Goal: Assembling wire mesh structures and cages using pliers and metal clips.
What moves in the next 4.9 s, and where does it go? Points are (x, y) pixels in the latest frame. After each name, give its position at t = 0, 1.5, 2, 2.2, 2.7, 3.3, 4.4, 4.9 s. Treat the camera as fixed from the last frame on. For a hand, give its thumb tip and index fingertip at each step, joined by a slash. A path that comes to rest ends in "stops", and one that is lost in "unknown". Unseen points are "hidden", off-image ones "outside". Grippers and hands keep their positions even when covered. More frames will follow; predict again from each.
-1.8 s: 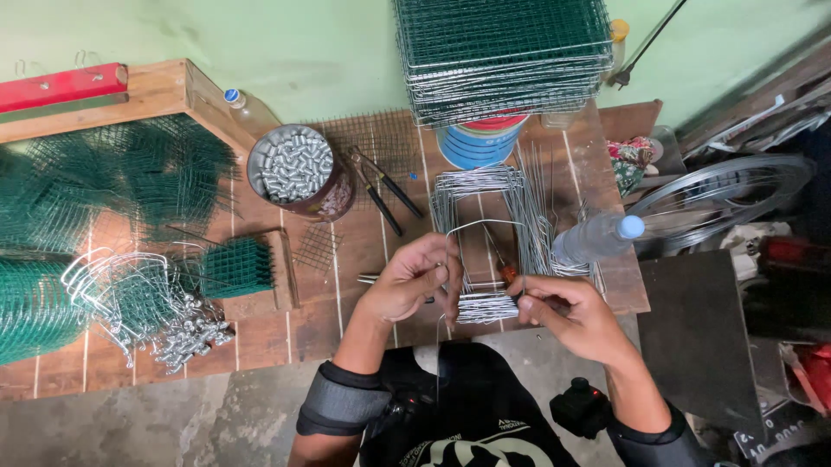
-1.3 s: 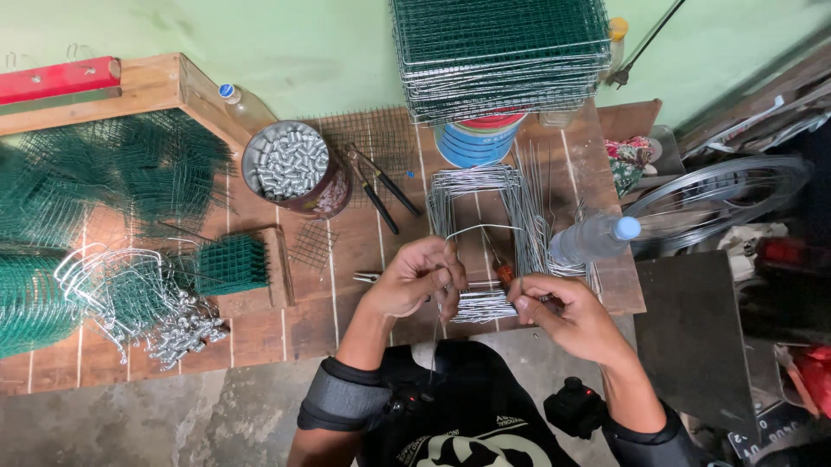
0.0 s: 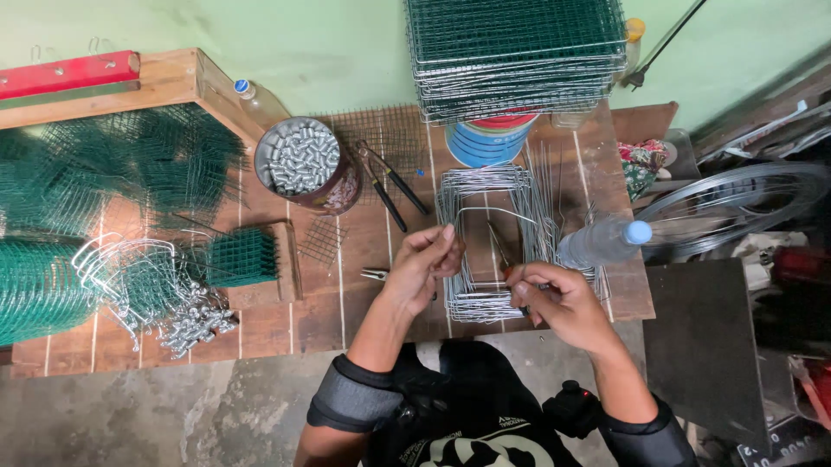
U-shaped bent silver wire frame: (495, 244) (360, 217) (323, 199) (313, 203) (290, 224) (279, 253) (237, 277) (261, 273)
left hand: (447, 229)/(450, 252) (321, 243)/(333, 221) (274, 257)/(295, 232) (253, 264)/(272, 235) (249, 287)/(275, 266) (250, 298)/(270, 281) (203, 313)/(209, 288) (234, 297)/(227, 282)
right hand: (519, 287)/(511, 285) (395, 264)/(385, 254) (370, 260)/(366, 242) (365, 259)/(364, 243) (330, 271)/(328, 261) (304, 287)/(304, 281) (287, 302)/(281, 290) (292, 309)/(288, 303)

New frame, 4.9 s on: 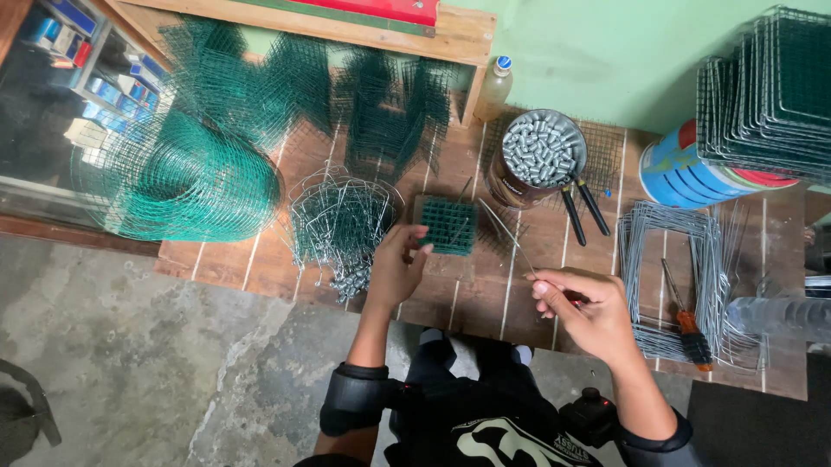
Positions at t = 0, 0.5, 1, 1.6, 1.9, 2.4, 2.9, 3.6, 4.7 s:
U-shaped bent silver wire frame: (509, 239) (527, 252) (523, 259) (522, 261) (523, 263) (534, 264) (547, 261) (583, 236) (687, 271)
small square of green wire mesh: hidden (451, 226) (451, 226) (445, 221) (444, 220) (448, 214) (470, 208) (563, 251) (594, 225)
left hand: (431, 249)/(425, 231) (447, 257)/(450, 188) (440, 266)/(449, 186) (444, 254)/(445, 173) (442, 252)/(449, 165) (452, 239)/(451, 151) (488, 249)/(459, 158) (564, 306)/(570, 222) (602, 263)/(556, 205)
right hand: (541, 286)/(532, 278) (561, 303)/(553, 295) (557, 310)/(548, 299) (550, 313)/(542, 302) (551, 316)/(544, 304) (557, 319)/(549, 307) (581, 317)/(571, 313) (611, 307)/(592, 297) (720, 334)/(692, 346)

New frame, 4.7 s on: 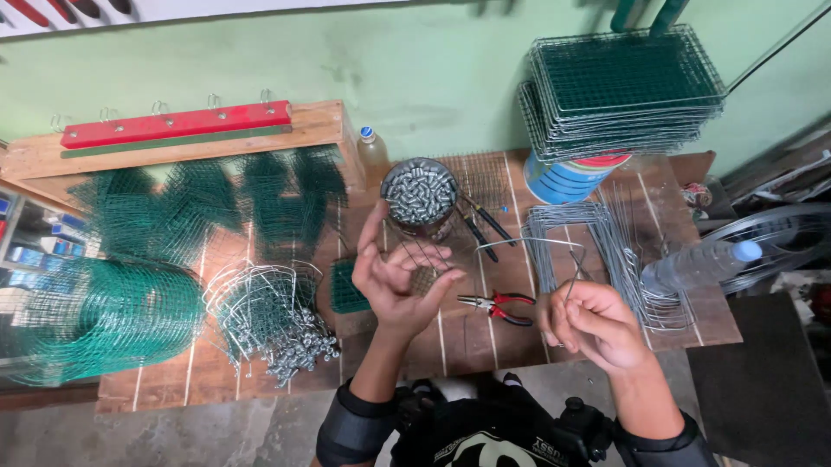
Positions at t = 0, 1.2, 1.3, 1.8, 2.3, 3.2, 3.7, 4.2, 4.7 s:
U-shaped bent silver wire frame: (535, 257) (515, 221) (511, 219) (502, 212) (502, 219) (503, 218) (508, 218) (513, 215) (517, 213)
small square of green wire mesh: (422, 246) (511, 239) (508, 238) (501, 227) (503, 234) (502, 233) (507, 232) (514, 233) (518, 233)
left hand: (459, 274)/(371, 243) (492, 283)/(494, 243) (488, 275)/(491, 244) (473, 260)/(476, 232) (481, 267)/(484, 232) (482, 263)/(485, 236) (488, 262)/(489, 236) (499, 277)/(495, 235) (495, 273)/(493, 234)
right hand: (575, 302)/(563, 319) (565, 258)/(550, 253) (560, 257)/(546, 251) (548, 251)/(536, 240) (548, 256)/(540, 249) (555, 259)/(546, 247) (559, 261)/(552, 245) (565, 260)/(558, 246) (567, 260)/(560, 243)

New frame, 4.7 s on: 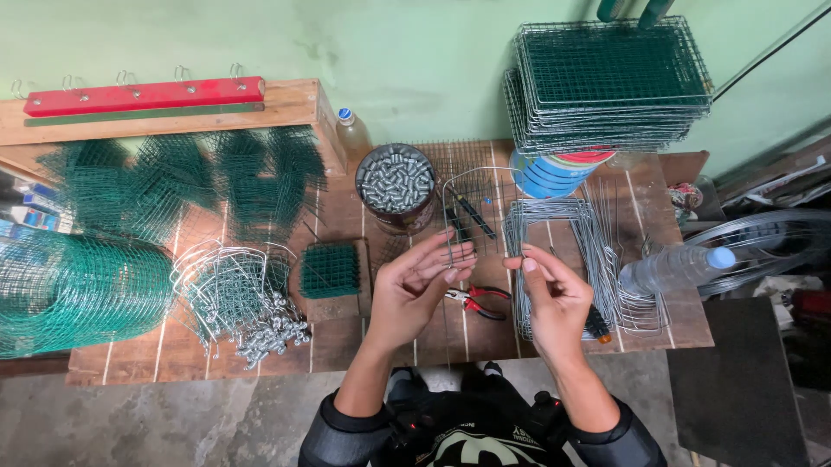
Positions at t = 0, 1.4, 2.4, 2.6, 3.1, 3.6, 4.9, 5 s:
U-shaped bent silver wire frame: (479, 213) (479, 220) (481, 223) (480, 223) (491, 224) (498, 225) stops
small square of green wire mesh: (479, 233) (478, 234) (480, 237) (480, 239) (489, 241) (496, 242) stops
left hand: (452, 273)/(451, 233) (452, 277)/(450, 237) (452, 279)/(449, 238) (451, 278)/(449, 239) (462, 282)/(459, 242) (465, 283)/(463, 243) (454, 271)/(457, 256) (452, 272)/(457, 260)
right hand: (527, 263)/(523, 246) (529, 266)/(520, 261) (524, 274)/(519, 262) (529, 272)/(522, 267) (528, 266)/(524, 276) (532, 265)/(528, 271) (537, 280)/(533, 276) (533, 280)/(530, 276)

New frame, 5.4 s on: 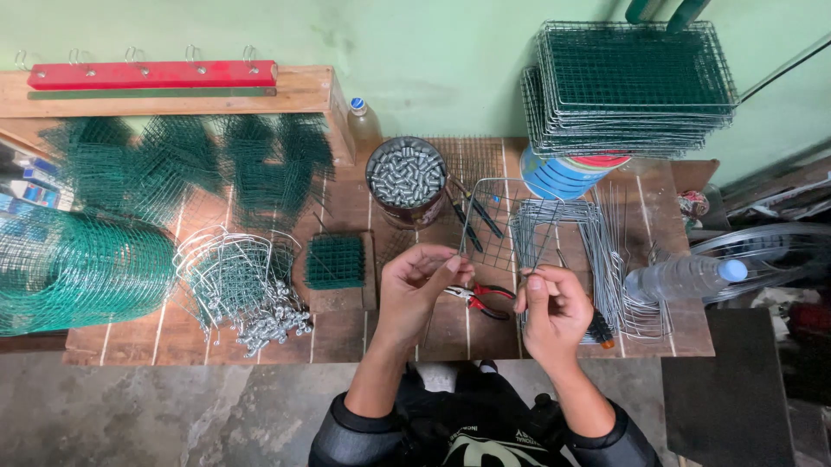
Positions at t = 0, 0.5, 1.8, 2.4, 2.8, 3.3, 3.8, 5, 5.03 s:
U-shaped bent silver wire frame: (503, 224) (491, 220) (500, 236) (496, 236) (493, 238) (479, 252) (486, 270) (490, 279) (489, 279)
small square of green wire mesh: (499, 236) (486, 235) (494, 250) (493, 248) (490, 252) (477, 261) (482, 283) (485, 290) (485, 290)
left hand: (452, 263)/(456, 254) (430, 253)/(434, 249) (450, 253)/(448, 252) (454, 255)/(453, 258) (450, 266)/(448, 235) (443, 268)/(442, 247) (450, 284)/(447, 278) (456, 277)/(473, 264) (457, 276)/(474, 265)
right hand: (533, 279)/(531, 276) (507, 282)/(513, 279) (512, 292)/(518, 292) (518, 290)/(526, 288) (526, 288)/(525, 283) (518, 285)/(516, 277) (533, 263)/(530, 261) (528, 267)/(526, 276) (529, 266)/(527, 276)

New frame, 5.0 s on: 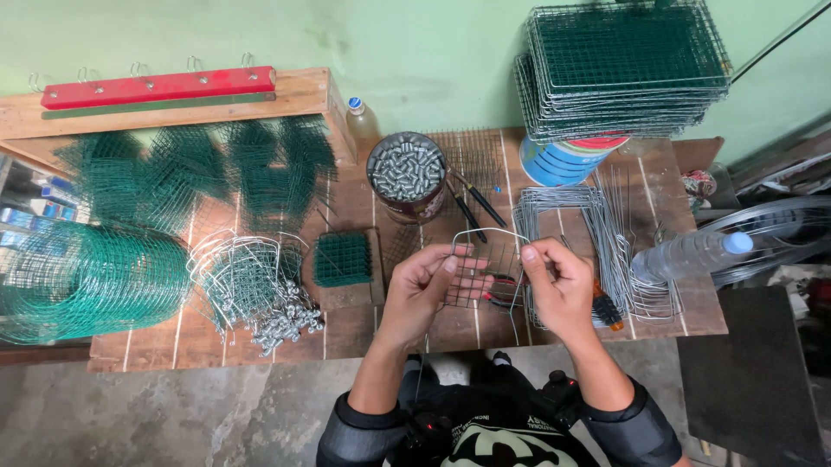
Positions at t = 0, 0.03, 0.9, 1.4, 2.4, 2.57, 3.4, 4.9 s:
right hand: (524, 250)/(524, 260) (525, 249)/(524, 259) (538, 244)/(524, 247) (524, 244)/(525, 247) (524, 248)/(526, 243) (525, 247)/(528, 248) (528, 243)/(517, 247) (529, 241)/(532, 245)

